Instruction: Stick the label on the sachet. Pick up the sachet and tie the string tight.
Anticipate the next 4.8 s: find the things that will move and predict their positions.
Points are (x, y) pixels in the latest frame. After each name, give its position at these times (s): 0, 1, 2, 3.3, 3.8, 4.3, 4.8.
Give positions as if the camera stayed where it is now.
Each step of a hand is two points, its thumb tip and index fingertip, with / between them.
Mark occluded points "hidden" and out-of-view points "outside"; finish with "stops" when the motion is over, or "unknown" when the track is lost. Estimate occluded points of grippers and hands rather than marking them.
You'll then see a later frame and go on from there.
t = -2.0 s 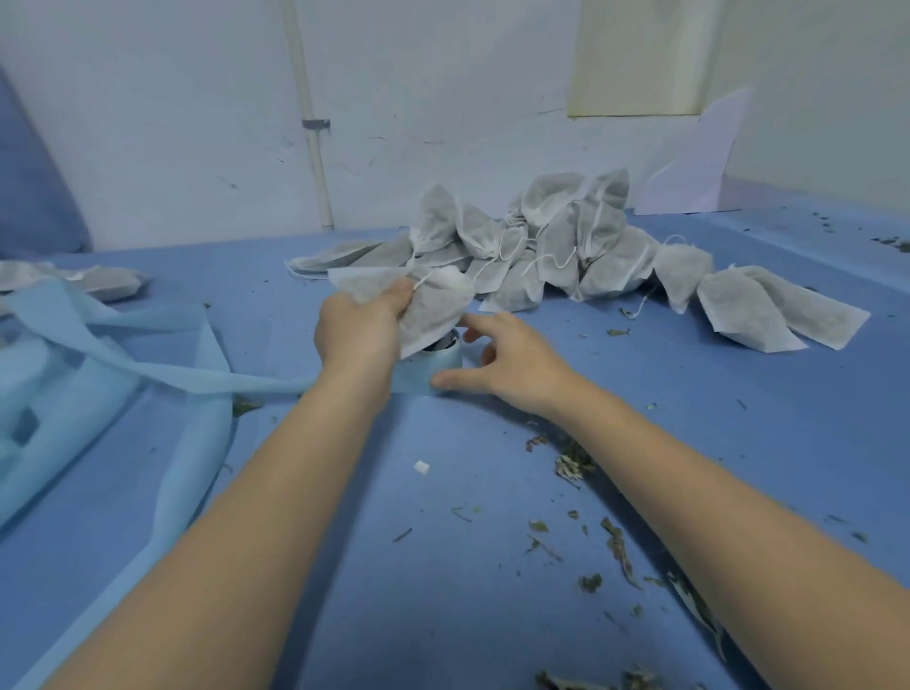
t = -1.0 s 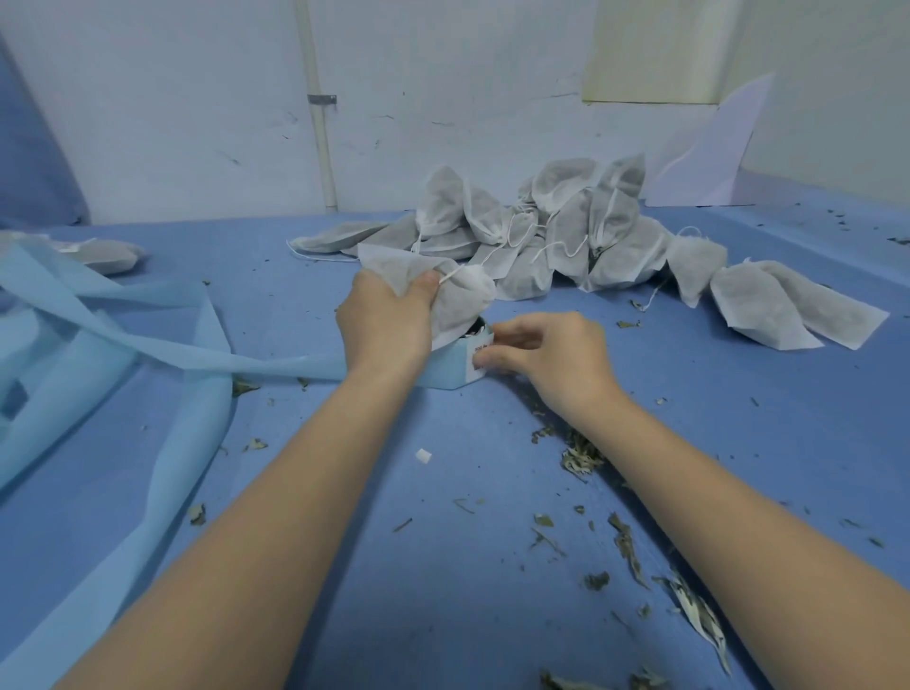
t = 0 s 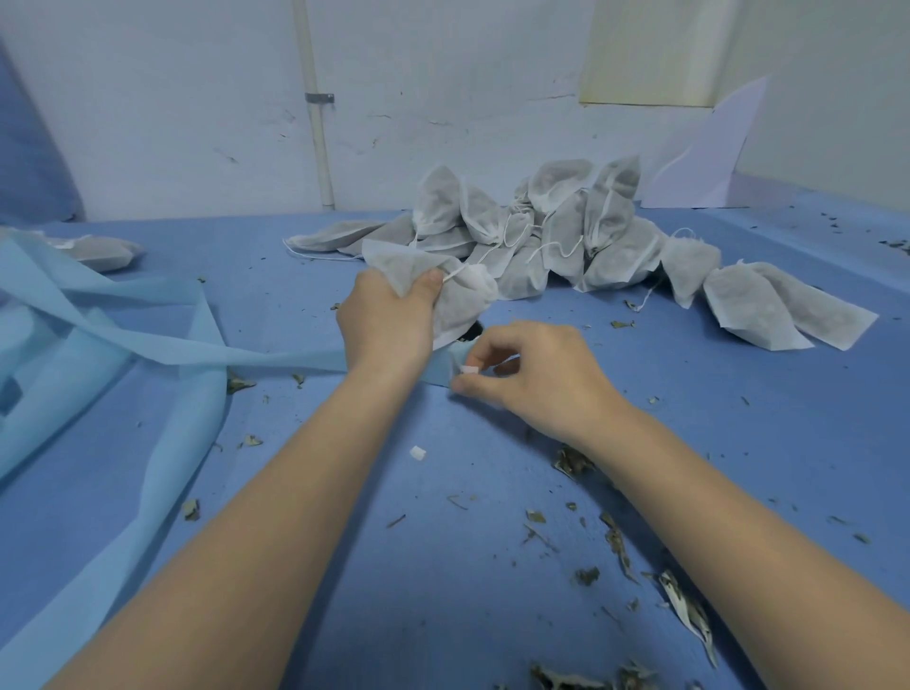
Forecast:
white drawstring herb sachet: (446, 290) (494, 320) (505, 314) hidden hidden hidden hidden
white drawstring herb sachet: (751, 307) (751, 307) (751, 307) (751, 307) (685, 331) (621, 354) (583, 381)
small white barcode label: (471, 367) (513, 314) (504, 299) hidden hidden hidden hidden
left hand: (426, 258)/(400, 270) (513, 312)/(510, 309) (499, 282)/(498, 299) (659, 317)/(669, 332) unknown
right hand: (445, 383)/(466, 379) (503, 318)/(522, 307) (502, 306)/(507, 254) (691, 262)/(672, 248) (734, 257)/(715, 252) (658, 276)/(638, 297) (638, 301)/(665, 363)

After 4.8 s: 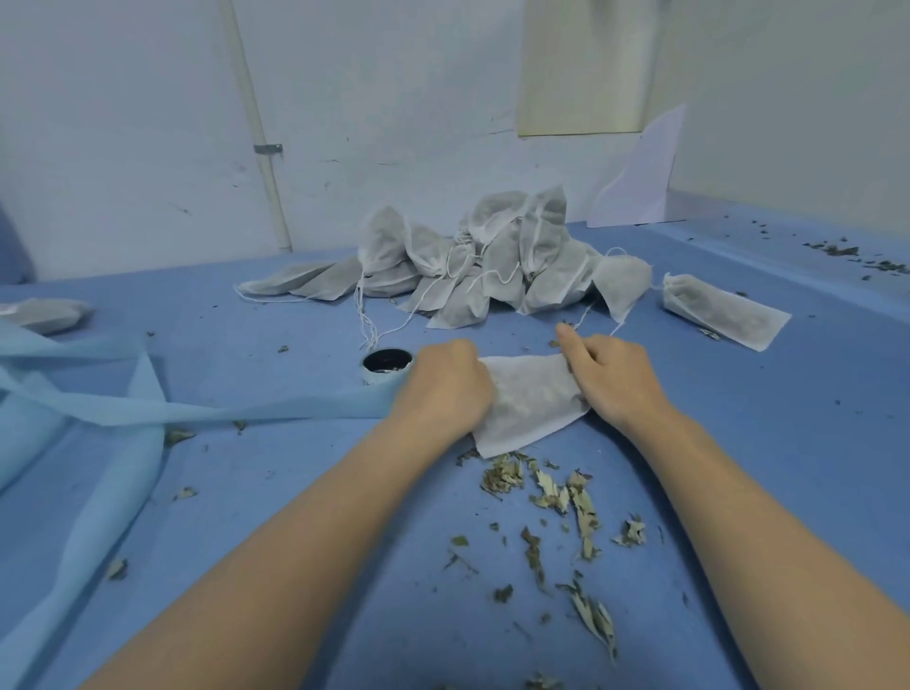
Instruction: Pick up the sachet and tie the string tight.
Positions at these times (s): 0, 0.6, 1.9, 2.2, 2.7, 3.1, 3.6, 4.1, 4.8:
white drawstring herb sachet: (528, 401) (502, 383) (427, 416) (409, 423) (408, 425) (404, 426) (407, 433) (406, 436) (395, 433)
left hand: (459, 357)/(468, 373) (557, 363)/(539, 331) (515, 329)/(517, 329) (498, 325)/(499, 338) (492, 333)/(499, 352) (476, 331)/(497, 343) (504, 338)/(515, 347) (484, 336)/(491, 348) (504, 330)/(502, 333)
right hand: (562, 323)/(591, 379) (586, 285)/(553, 334) (548, 330)/(534, 322) (525, 345)/(488, 314) (519, 354)/(474, 335) (496, 348)/(505, 354) (514, 333)/(524, 353) (507, 352)/(503, 359) (514, 346)/(524, 350)

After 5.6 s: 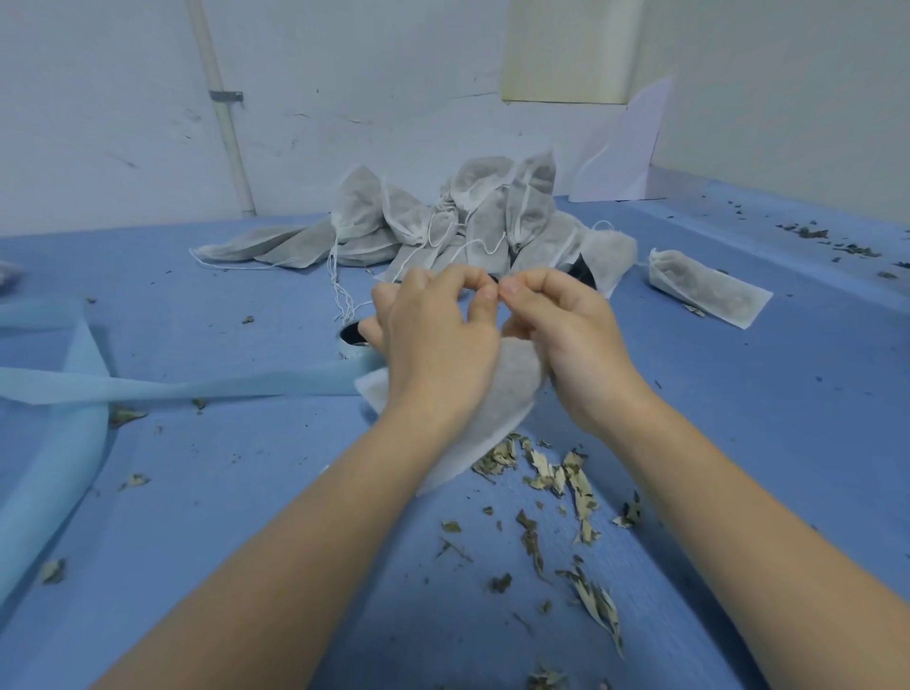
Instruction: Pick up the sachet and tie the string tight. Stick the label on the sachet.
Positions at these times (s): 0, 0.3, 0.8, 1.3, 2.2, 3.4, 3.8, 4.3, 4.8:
white drawstring herb sachet: (495, 398) (499, 416) (532, 346) (496, 337) (343, 282) (380, 292) (378, 293) (368, 281) (382, 284)
label roll with trailing blue backing strip: (358, 353) (358, 353) (358, 353) (358, 353) (365, 359) (387, 365) (385, 361) (382, 359) (381, 366)
small white barcode label: hidden hidden hidden hidden hidden (402, 360) (397, 359) (385, 404) (401, 303)
left hand: (486, 272)/(500, 282) (439, 257)/(457, 260) (541, 318)/(522, 328) (501, 261)/(499, 300) (323, 264)/(315, 272) (347, 268)/(337, 288) (341, 268)/(332, 290) (336, 258)/(328, 270) (404, 282)/(387, 284)
right hand: (498, 284)/(496, 299) (488, 278)/(493, 288) (582, 258)/(598, 293) (502, 294)/(503, 298) (368, 371)/(376, 315) (394, 359)/(407, 344) (389, 355)/(413, 360) (372, 423)/(392, 396) (393, 312)/(417, 294)

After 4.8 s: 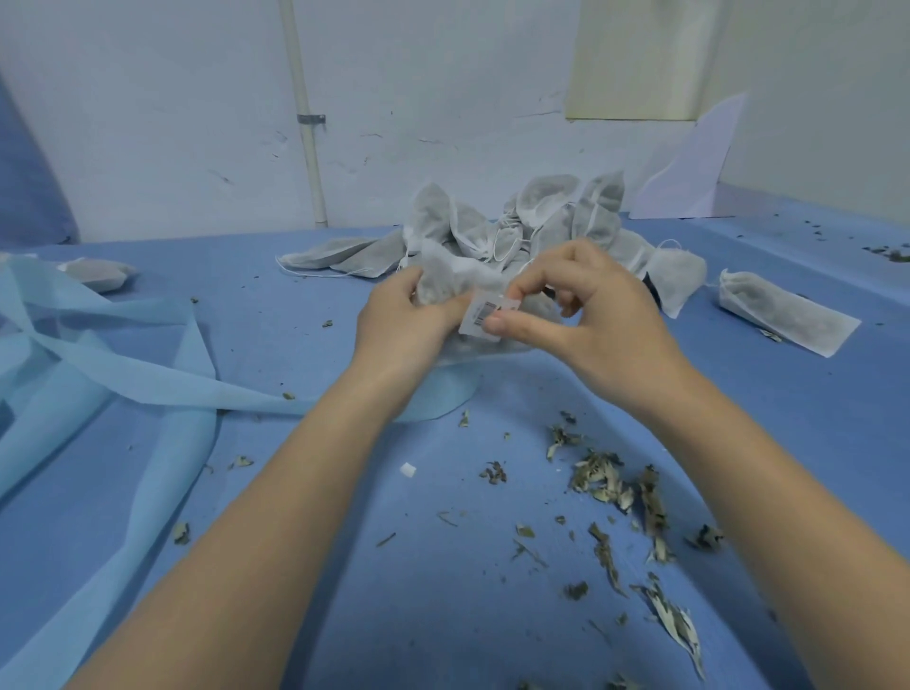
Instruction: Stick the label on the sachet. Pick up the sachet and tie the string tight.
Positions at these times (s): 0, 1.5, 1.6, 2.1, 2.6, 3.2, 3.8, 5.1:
white drawstring herb sachet: (462, 296) (503, 325) (494, 325) (339, 136) hidden hidden hidden hidden
white drawstring herb sachet: (626, 253) (626, 253) (626, 253) (626, 253) (626, 253) (626, 253) (603, 287) (484, 376)
small white barcode label: (488, 316) (500, 308) (489, 300) (364, 127) hidden hidden hidden hidden
left hand: (484, 295)/(466, 296) (484, 273)/(488, 295) (472, 272)/(478, 291) (414, 281)/(439, 299) (554, 290)/(560, 306) (619, 290)/(612, 265) (575, 273)/(584, 268) (573, 348)/(573, 300)
right hand: (478, 324)/(505, 308) (499, 315)/(513, 255) (499, 302)/(537, 241) (391, 146)/(426, 165) (525, 223)/(514, 232) (650, 282)/(653, 288) (647, 274)/(633, 261) (595, 265)/(572, 326)

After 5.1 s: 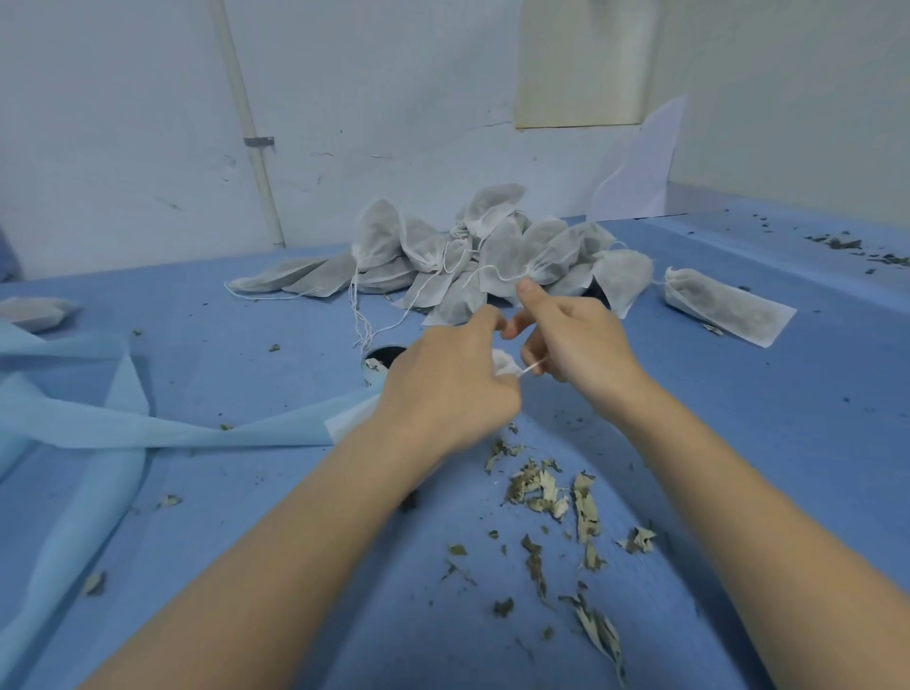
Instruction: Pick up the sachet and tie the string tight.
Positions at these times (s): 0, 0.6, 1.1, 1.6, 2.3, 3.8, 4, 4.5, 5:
white drawstring herb sachet: (427, 391) (346, 439) (411, 484) (432, 474) stops
left hand: (506, 358)/(505, 311) (466, 357)/(475, 357) (472, 319)/(469, 353) (446, 327)/(448, 338) (429, 326)/(455, 338) (439, 328)/(456, 343) (437, 335)/(451, 321) (435, 330)/(435, 340) (433, 313)/(440, 311)
right hand: (522, 275)/(506, 336) (475, 306)/(493, 370) (509, 322)/(504, 323) (473, 332)/(438, 301) (448, 345)/(447, 326) (461, 328)/(452, 342) (444, 339)/(438, 351) (451, 329)/(451, 341) (448, 316)/(447, 327)

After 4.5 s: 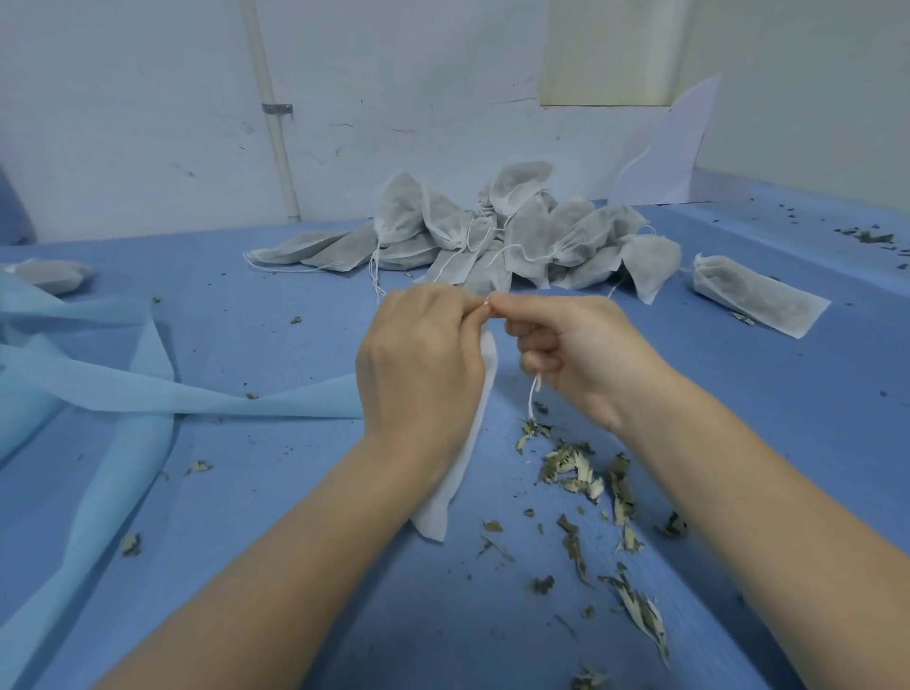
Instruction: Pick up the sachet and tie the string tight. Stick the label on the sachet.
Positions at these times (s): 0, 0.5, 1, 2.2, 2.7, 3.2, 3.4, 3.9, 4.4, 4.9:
white drawstring herb sachet: (459, 455) (463, 454) (511, 455) (493, 329) (464, 322) (363, 275) (367, 276) (386, 276) (402, 298) (403, 299)
small white barcode label: hidden hidden hidden hidden hidden (395, 365) (395, 365) (427, 352) stops
left hand: (474, 303)/(472, 315) (472, 286)/(478, 285) (458, 277)/(469, 286) (474, 286)/(491, 301) (471, 309)/(464, 305) (350, 257)/(325, 266) (354, 258)/(331, 269) (367, 257)/(342, 263) (372, 275)/(344, 284) (374, 276)/(344, 291)
right hand: (488, 304)/(489, 316) (489, 289)/(484, 302) (481, 283)/(488, 300) (518, 283)/(522, 284) (505, 300)/(493, 296) (445, 350)/(437, 312) (419, 374)/(410, 311) (404, 372)/(409, 311) (432, 364)/(432, 334) (424, 352)/(446, 349)

